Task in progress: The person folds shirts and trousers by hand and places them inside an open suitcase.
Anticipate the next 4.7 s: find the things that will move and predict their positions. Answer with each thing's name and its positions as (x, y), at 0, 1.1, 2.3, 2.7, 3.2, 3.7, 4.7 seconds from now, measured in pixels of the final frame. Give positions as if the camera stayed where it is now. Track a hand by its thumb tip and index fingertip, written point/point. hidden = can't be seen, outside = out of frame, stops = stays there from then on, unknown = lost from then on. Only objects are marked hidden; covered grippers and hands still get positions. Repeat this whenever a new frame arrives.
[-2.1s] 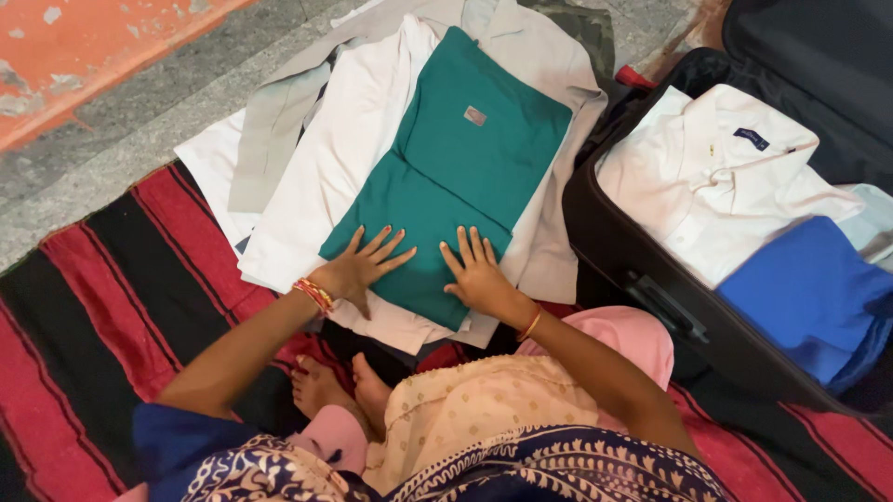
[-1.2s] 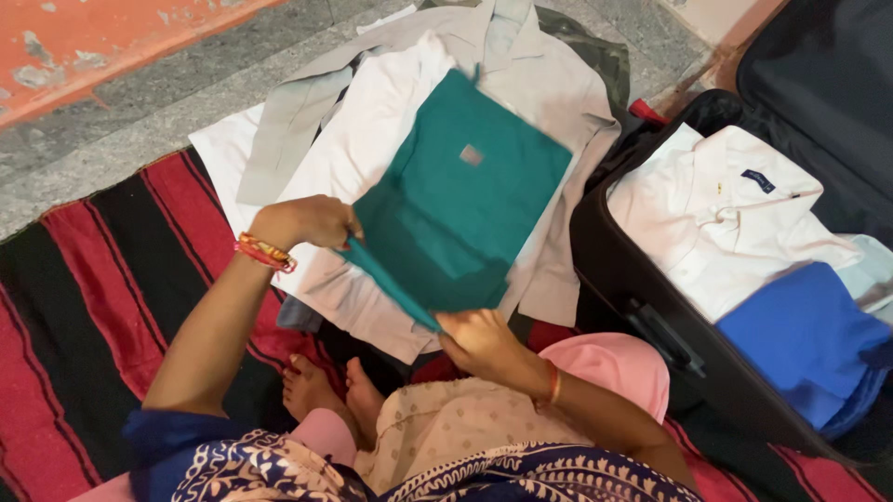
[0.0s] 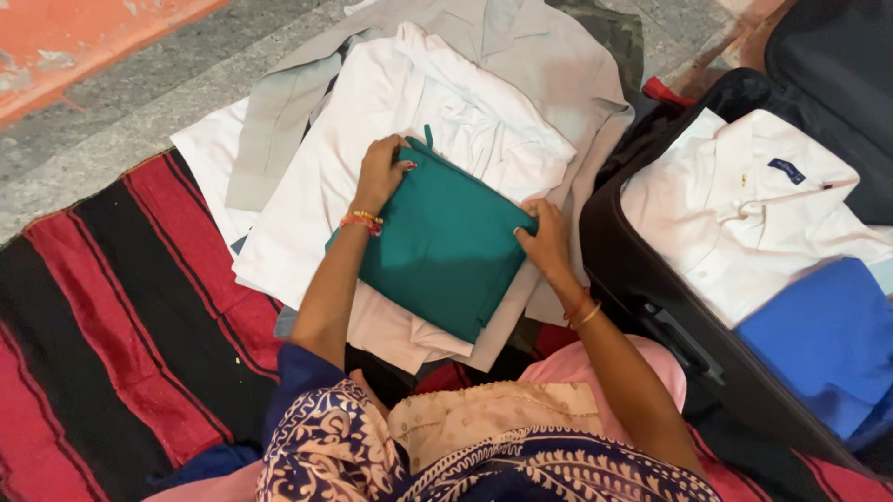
teal green garment: (435, 234) (435, 249) outside (872, 250) (887, 255) (852, 239) (868, 259)
left hand: (411, 165)/(404, 146) (400, 190)/(396, 159) outside (720, 268)/(765, 246) (729, 248)/(764, 241) (713, 255)/(762, 242) (720, 258)/(759, 253)
right hand: (518, 230)/(525, 208) (497, 257)/(501, 234) outside (873, 352)/(870, 329) (859, 359)/(870, 335) (868, 274)/outside (761, 192)/(791, 171)

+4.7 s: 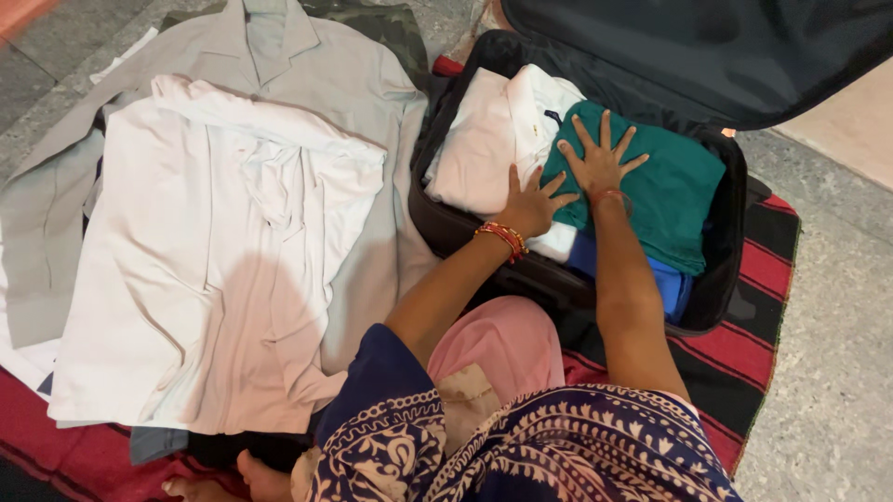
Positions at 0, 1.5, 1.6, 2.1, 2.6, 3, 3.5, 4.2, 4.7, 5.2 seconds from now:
teal green garment: (642, 181) (614, 174) (614, 178) (587, 203) stops
white long-sleeved zip-neck shirt: (216, 258) (216, 258) (216, 258) (216, 258) (216, 258) (214, 253) (213, 254) (222, 291) (227, 286) (215, 282)
left hand: (548, 212)/(575, 197) (490, 242)/(490, 223) (461, 250)/(472, 215) (309, 251)/(307, 235) (274, 284)/(267, 265) (284, 253)/(268, 241) (291, 196)/(270, 173) (254, 272)/(246, 255) (229, 454)/(214, 450) (298, 407)/(268, 413)
right hand: (557, 144)/(574, 119) (617, 181)/(636, 161) (620, 186)/(636, 165) (497, 185)/(497, 178) (312, 298)/(283, 274) (318, 282)/(302, 276) (330, 293)/(319, 284) (332, 282)/(322, 268) stops

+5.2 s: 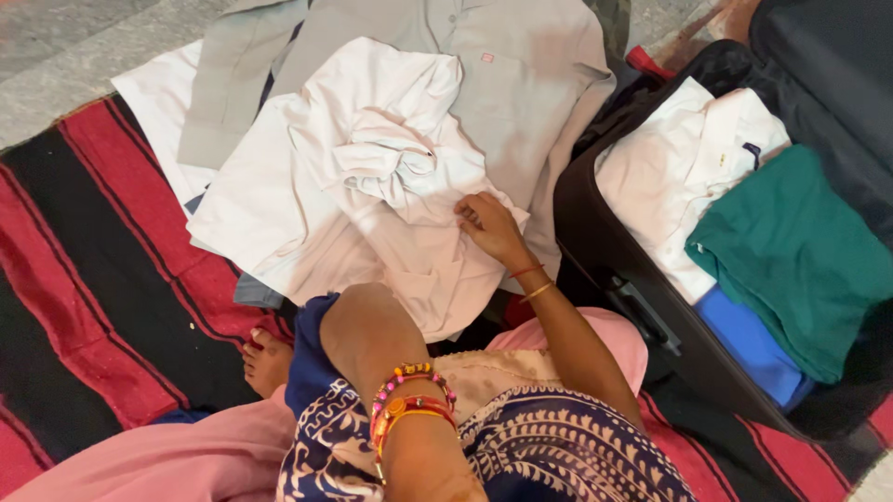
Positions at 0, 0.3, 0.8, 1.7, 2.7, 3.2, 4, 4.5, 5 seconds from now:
white long-sleeved zip-neck shirt: (370, 188) (370, 192) (387, 198) (373, 200) (370, 207) (415, 200) (397, 205) (378, 217) (377, 217)
left hand: (527, 331)/(525, 325) (496, 284)/(484, 273) (397, 136)/(383, 95) (341, 198)/(351, 189) (319, 181)/(317, 143) (430, 106)/(423, 77) (366, 128)/(368, 124) (370, 163)/(370, 145) (396, 148)/(386, 132)
right hand: (461, 225)/(460, 214) (461, 224)/(460, 212) (458, 233)/(459, 210) (487, 233)/(491, 224) (483, 232)/(477, 223) (516, 188)/(509, 185) (525, 215)/(512, 217) (453, 262)/(458, 258) (447, 268)/(434, 244)

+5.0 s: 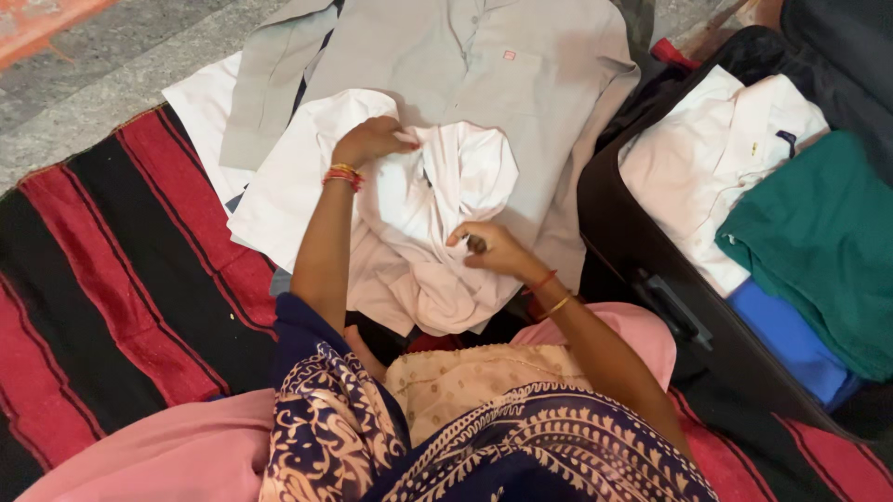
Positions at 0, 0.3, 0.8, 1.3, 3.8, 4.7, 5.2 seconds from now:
white long-sleeved zip-neck shirt: (398, 212) (437, 193) (429, 201) (404, 210) outside (451, 111) (453, 123)
left hand: (415, 143)/(405, 128) (399, 91)/(393, 86) (376, 110)/(371, 94) (373, 165)/(368, 160) (254, 21)/outside (227, 169)/(247, 158) (437, 154)/(440, 119)
right hand: (466, 261)/(453, 236) (529, 193)/(549, 150) (537, 194)/(534, 170) (483, 232)/(484, 227) unknown

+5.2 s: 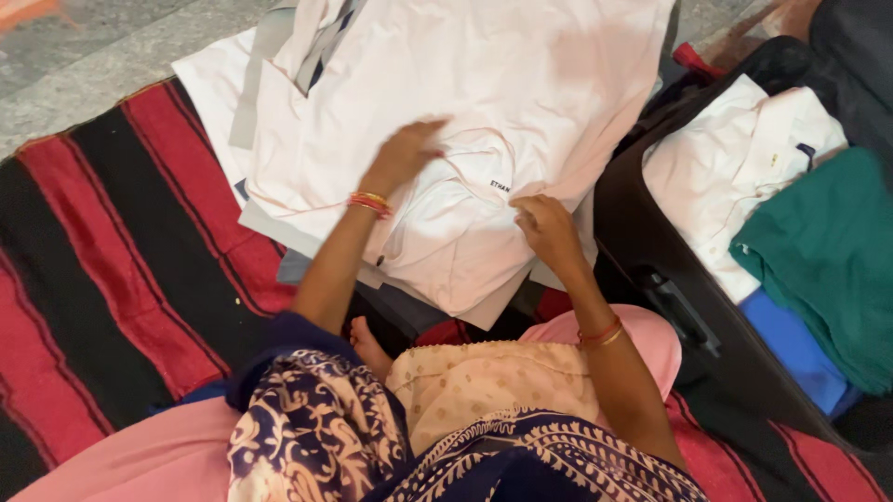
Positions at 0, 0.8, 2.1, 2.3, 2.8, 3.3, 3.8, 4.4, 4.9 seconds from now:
white long-sleeved zip-neck shirt: (460, 123) (463, 102) (458, 98) (459, 87) (455, 93) (454, 94) (451, 96) (446, 103) (449, 87)
left hand: (442, 153)/(446, 117) (442, 113)/(434, 68) (514, 265)/(514, 253) (522, 254)/(521, 230) (518, 257)/(524, 224) (514, 263)/(524, 210) (523, 265)/(518, 205) (494, 247)/(479, 237) (490, 229)/(470, 231)
right hand: (515, 221)/(510, 206) (523, 224)/(522, 203) (628, 51)/(639, 26) (629, 69)/(638, 41) (641, 60)/(647, 54) (639, 72)/(649, 74) (807, 21)/(803, 17) (451, 31)/(453, 13) (613, 44)/(624, 32)

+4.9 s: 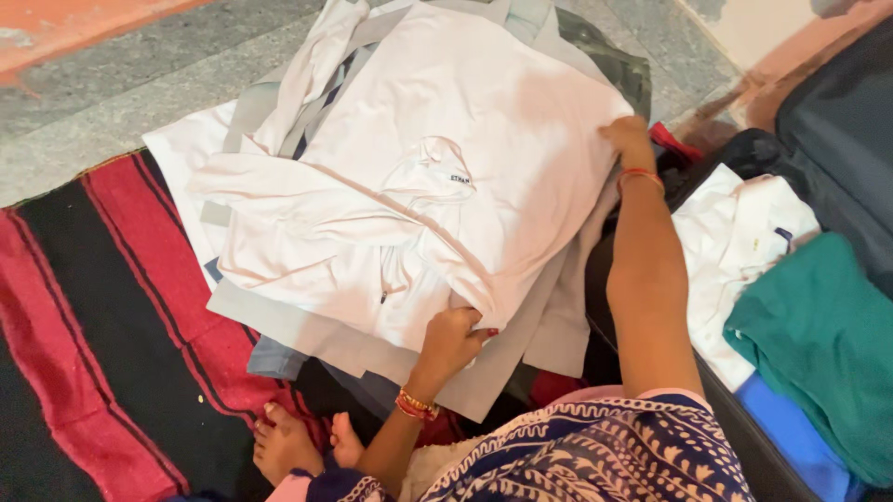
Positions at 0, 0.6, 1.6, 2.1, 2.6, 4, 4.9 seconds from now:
white long-sleeved zip-neck shirt: (449, 170) (412, 165) (421, 164) (478, 184) (472, 207) (480, 281) (484, 291)
left hand: (495, 331)/(474, 332) (428, 295)/(426, 283) (439, 309)/(449, 295) (519, 363)/(529, 337) (457, 305)/(464, 300) (376, 268)/(382, 255) (347, 394)/(326, 376)
right hand: (611, 129)/(621, 118) (541, 59)/(550, 39) (540, 111)/(549, 82) (607, 111)/(607, 86) (523, 179)/(543, 145) (513, 370)/(514, 336) (491, 404)/(493, 392)

